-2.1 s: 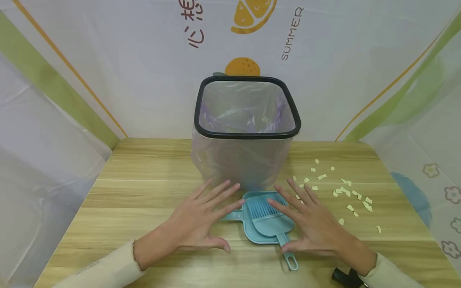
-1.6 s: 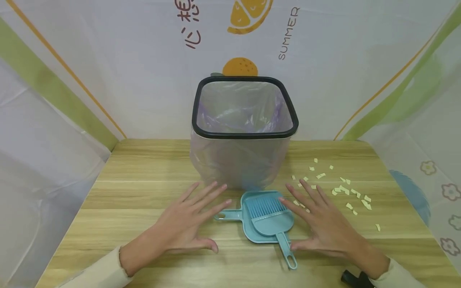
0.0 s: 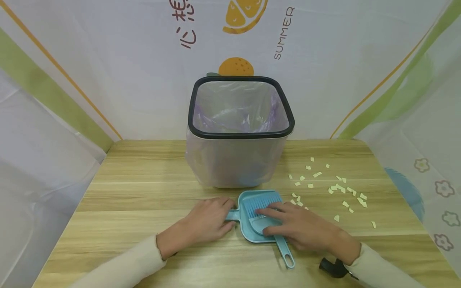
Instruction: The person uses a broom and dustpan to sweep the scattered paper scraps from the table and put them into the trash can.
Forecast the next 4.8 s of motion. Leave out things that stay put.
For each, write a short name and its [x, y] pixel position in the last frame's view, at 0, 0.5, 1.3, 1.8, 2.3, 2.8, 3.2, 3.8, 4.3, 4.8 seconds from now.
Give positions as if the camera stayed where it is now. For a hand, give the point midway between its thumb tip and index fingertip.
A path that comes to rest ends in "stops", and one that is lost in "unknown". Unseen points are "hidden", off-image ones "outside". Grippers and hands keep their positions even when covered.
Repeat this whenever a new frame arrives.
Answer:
light blue dustpan: [246, 219] [247, 218] [247, 218] [258, 216] stops
light blue hand brush: [265, 215] [266, 214] [266, 212] [272, 202] [285, 195] [298, 203] [300, 204] [297, 204] [310, 193] [334, 163]
right hand: [267, 235] [265, 234] [267, 235] [278, 218] [288, 204] [299, 201] [298, 195] [294, 196] [307, 179] [328, 153]

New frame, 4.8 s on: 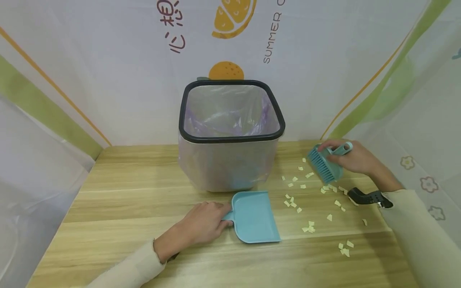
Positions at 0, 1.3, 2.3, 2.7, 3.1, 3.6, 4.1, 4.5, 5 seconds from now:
light blue hand brush: [325, 163] [309, 161] [294, 189] [294, 193] [314, 215] [314, 217] [316, 201] [327, 202] [308, 204]
pile of yellow paper scraps: [298, 197] [297, 195] [295, 201] [295, 207] [292, 206] stops
right hand: [319, 153] [300, 159] [288, 192] [294, 198] [310, 215] [310, 216] [311, 194] [316, 186] [300, 188]

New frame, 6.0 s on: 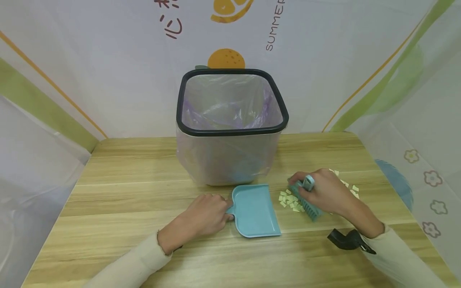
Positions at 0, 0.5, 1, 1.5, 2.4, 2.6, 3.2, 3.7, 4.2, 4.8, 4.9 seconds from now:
light blue hand brush: [305, 200] [287, 197] [272, 193] [298, 208] [271, 202] [279, 203] [260, 209] [289, 198] stops
pile of yellow paper scraps: [290, 202] [282, 207] [267, 206] [265, 206] [248, 209] [248, 209] [244, 211] stops
right hand: [290, 187] [276, 196] [267, 195] [289, 191] [265, 186] [271, 186] [254, 191] [283, 179] stops

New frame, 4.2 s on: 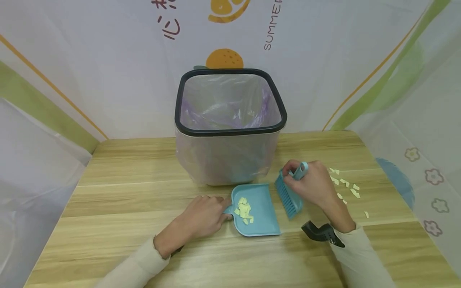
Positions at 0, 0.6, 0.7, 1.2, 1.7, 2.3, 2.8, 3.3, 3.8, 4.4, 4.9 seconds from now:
light blue dustpan: [253, 210] [254, 212] [254, 212] [255, 212] [256, 213] [260, 216] [263, 220] [263, 209] [269, 200] [282, 184] [276, 141]
light blue hand brush: [290, 194] [289, 195] [289, 195] [290, 196] [289, 196] [291, 196] [293, 198] [297, 200] [304, 172] [296, 186] [290, 197]
pile of yellow paper scraps: [244, 210] [244, 212] [244, 213] [245, 213] [245, 214] [247, 216] [249, 220] [249, 209] [252, 200] [261, 184] [256, 143]
left hand: [227, 211] [226, 212] [226, 212] [225, 214] [225, 215] [225, 218] [225, 221] [226, 211] [225, 200] [229, 181] [221, 144]
right hand: [284, 176] [283, 177] [284, 177] [285, 177] [285, 177] [284, 178] [285, 178] [285, 178] [285, 175] [299, 169] [285, 169]

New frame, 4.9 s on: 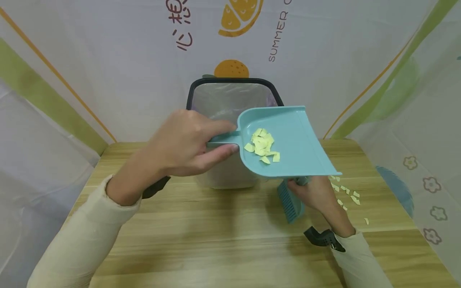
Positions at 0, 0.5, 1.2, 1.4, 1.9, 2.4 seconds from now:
light blue dustpan: [280, 142] [259, 113] [226, 92] [226, 92] [230, 89] hidden
pile of yellow paper scraps: [262, 145] [244, 117] [215, 96] [216, 105] [218, 109] hidden
left hand: [230, 144] [211, 119] [192, 97] [194, 93] [197, 85] unknown

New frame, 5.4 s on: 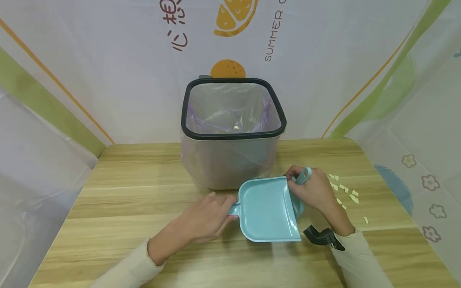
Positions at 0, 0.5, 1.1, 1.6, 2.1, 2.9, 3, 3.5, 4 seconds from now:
light blue dustpan: [266, 210] [262, 211] [258, 212] stops
light blue hand brush: [297, 202] [294, 198] [291, 199] [291, 198] [291, 198] [291, 198] [291, 199] [311, 189] [355, 186]
right hand: [286, 180] [287, 180] [288, 180] [288, 180] [288, 180] [288, 180] [288, 180] [308, 171] [356, 166]

